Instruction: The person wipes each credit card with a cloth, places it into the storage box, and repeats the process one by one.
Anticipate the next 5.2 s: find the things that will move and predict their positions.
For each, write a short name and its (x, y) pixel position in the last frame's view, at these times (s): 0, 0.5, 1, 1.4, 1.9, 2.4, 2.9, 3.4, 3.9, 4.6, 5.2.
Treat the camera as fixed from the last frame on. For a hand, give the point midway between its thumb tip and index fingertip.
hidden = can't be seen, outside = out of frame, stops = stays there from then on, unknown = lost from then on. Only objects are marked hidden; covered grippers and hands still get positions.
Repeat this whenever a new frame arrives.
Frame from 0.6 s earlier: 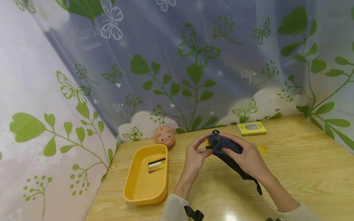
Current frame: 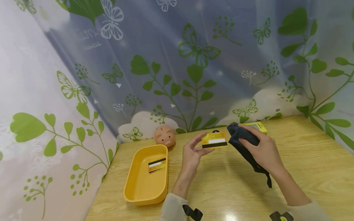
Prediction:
dark blue cloth: (246, 145) (225, 155) (225, 156) (233, 151) (242, 146) (224, 156) (225, 156) (233, 151) (242, 148) (249, 143) (249, 143)
gold credit card: (214, 139) (208, 145) (209, 143) (211, 141) (212, 139) (211, 140) (210, 141) (209, 141) (209, 138) (171, 131) (148, 141)
left hand: (207, 139) (210, 140) (210, 140) (208, 140) (206, 139) (209, 141) (209, 141) (207, 140) (202, 137) (167, 132) (146, 141)
right hand: (235, 132) (216, 142) (217, 143) (224, 137) (232, 132) (215, 144) (215, 144) (223, 138) (232, 133) (241, 128) (240, 128)

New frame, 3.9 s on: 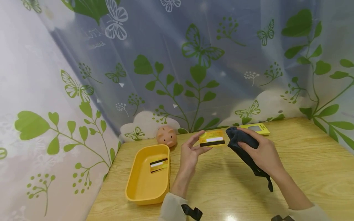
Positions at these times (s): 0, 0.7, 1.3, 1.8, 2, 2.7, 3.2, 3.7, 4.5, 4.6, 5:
dark blue cloth: (245, 149) (252, 144) (251, 144) (253, 143) (253, 144) (252, 143) (252, 143) (253, 142) (256, 141) (258, 140) (266, 137)
gold credit card: (212, 138) (173, 131) (151, 141) (151, 150) (152, 153) (156, 162) (159, 165) stops
left hand: (204, 138) (170, 132) (148, 141) (149, 149) (148, 152) (151, 159) (152, 159) (151, 157) (159, 144) (162, 141) (190, 137)
right hand: (235, 134) (243, 128) (243, 129) (244, 128) (244, 128) (244, 128) (244, 128) (244, 128) (248, 125) (249, 125) (257, 122)

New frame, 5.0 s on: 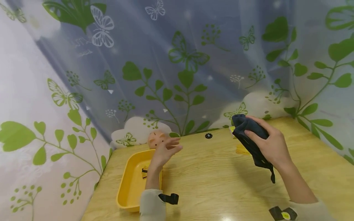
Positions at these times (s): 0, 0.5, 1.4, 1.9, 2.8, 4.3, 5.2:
dark blue cloth: (251, 138) (252, 137) (279, 135) (283, 136) (284, 137) (277, 141) (240, 143)
gold credit card: (243, 149) (243, 149) (243, 149) (243, 149) (244, 154) (239, 155) (213, 141)
left hand: (180, 141) (214, 144) (234, 146) (240, 150) (238, 149) (234, 151) (213, 138)
right hand: (242, 123) (244, 122) (269, 117) (273, 118) (274, 119) (266, 124) (232, 128)

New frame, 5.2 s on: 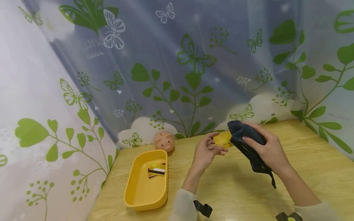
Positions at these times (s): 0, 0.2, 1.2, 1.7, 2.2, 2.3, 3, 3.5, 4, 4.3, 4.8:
dark blue cloth: (248, 144) (240, 147) (220, 155) (230, 150) (235, 148) (231, 149) (218, 157) (228, 152) (234, 148) (222, 154) (217, 158)
gold credit card: (223, 140) (216, 140) (210, 142) (206, 143) (204, 141) (204, 141) (218, 139) (205, 143) (207, 143) (205, 146) (216, 140)
left hand: (220, 139) (215, 139) (207, 144) (203, 142) (198, 141) (199, 141) (206, 145) (203, 142) (202, 143) (206, 144) (207, 144)
right hand: (240, 129) (230, 133) (211, 142) (221, 136) (225, 134) (222, 136) (210, 144) (219, 139) (224, 135) (215, 140) (210, 145)

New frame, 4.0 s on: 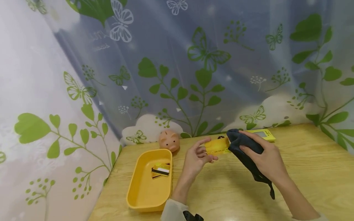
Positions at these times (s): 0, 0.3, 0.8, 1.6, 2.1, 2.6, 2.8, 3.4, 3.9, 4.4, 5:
dark blue cloth: (246, 153) (234, 158) (227, 163) (252, 151) (248, 151) (249, 151) (249, 151) (248, 152) (248, 152) (249, 150) (229, 160)
gold credit card: (217, 146) (214, 149) (227, 143) (219, 147) (215, 150) (219, 144) (219, 143) (219, 146) (219, 145) (221, 145) (227, 139)
right hand: (236, 138) (225, 143) (220, 149) (242, 135) (239, 136) (240, 135) (240, 135) (239, 135) (238, 135) (240, 134) (222, 147)

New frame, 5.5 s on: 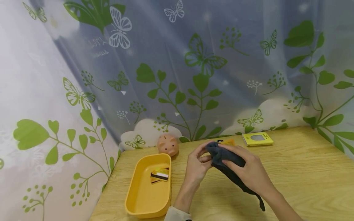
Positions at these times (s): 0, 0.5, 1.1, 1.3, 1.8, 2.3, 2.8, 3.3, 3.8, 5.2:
dark blue cloth: (227, 163) (239, 158) (244, 155) (234, 160) (228, 163) (245, 156) (240, 158) (226, 166) (236, 161) (297, 164)
gold credit card: (226, 142) (215, 148) (216, 146) (212, 149) (223, 142) (217, 147) (215, 150) (229, 146) (214, 151) (155, 157)
left hand: (213, 148) (212, 147) (210, 147) (212, 147) (212, 148) (210, 147) (211, 149) (213, 151) (211, 150) (150, 156)
right hand: (219, 151) (231, 143) (235, 140) (225, 146) (221, 149) (236, 141) (231, 142) (218, 152) (228, 146) (282, 146)

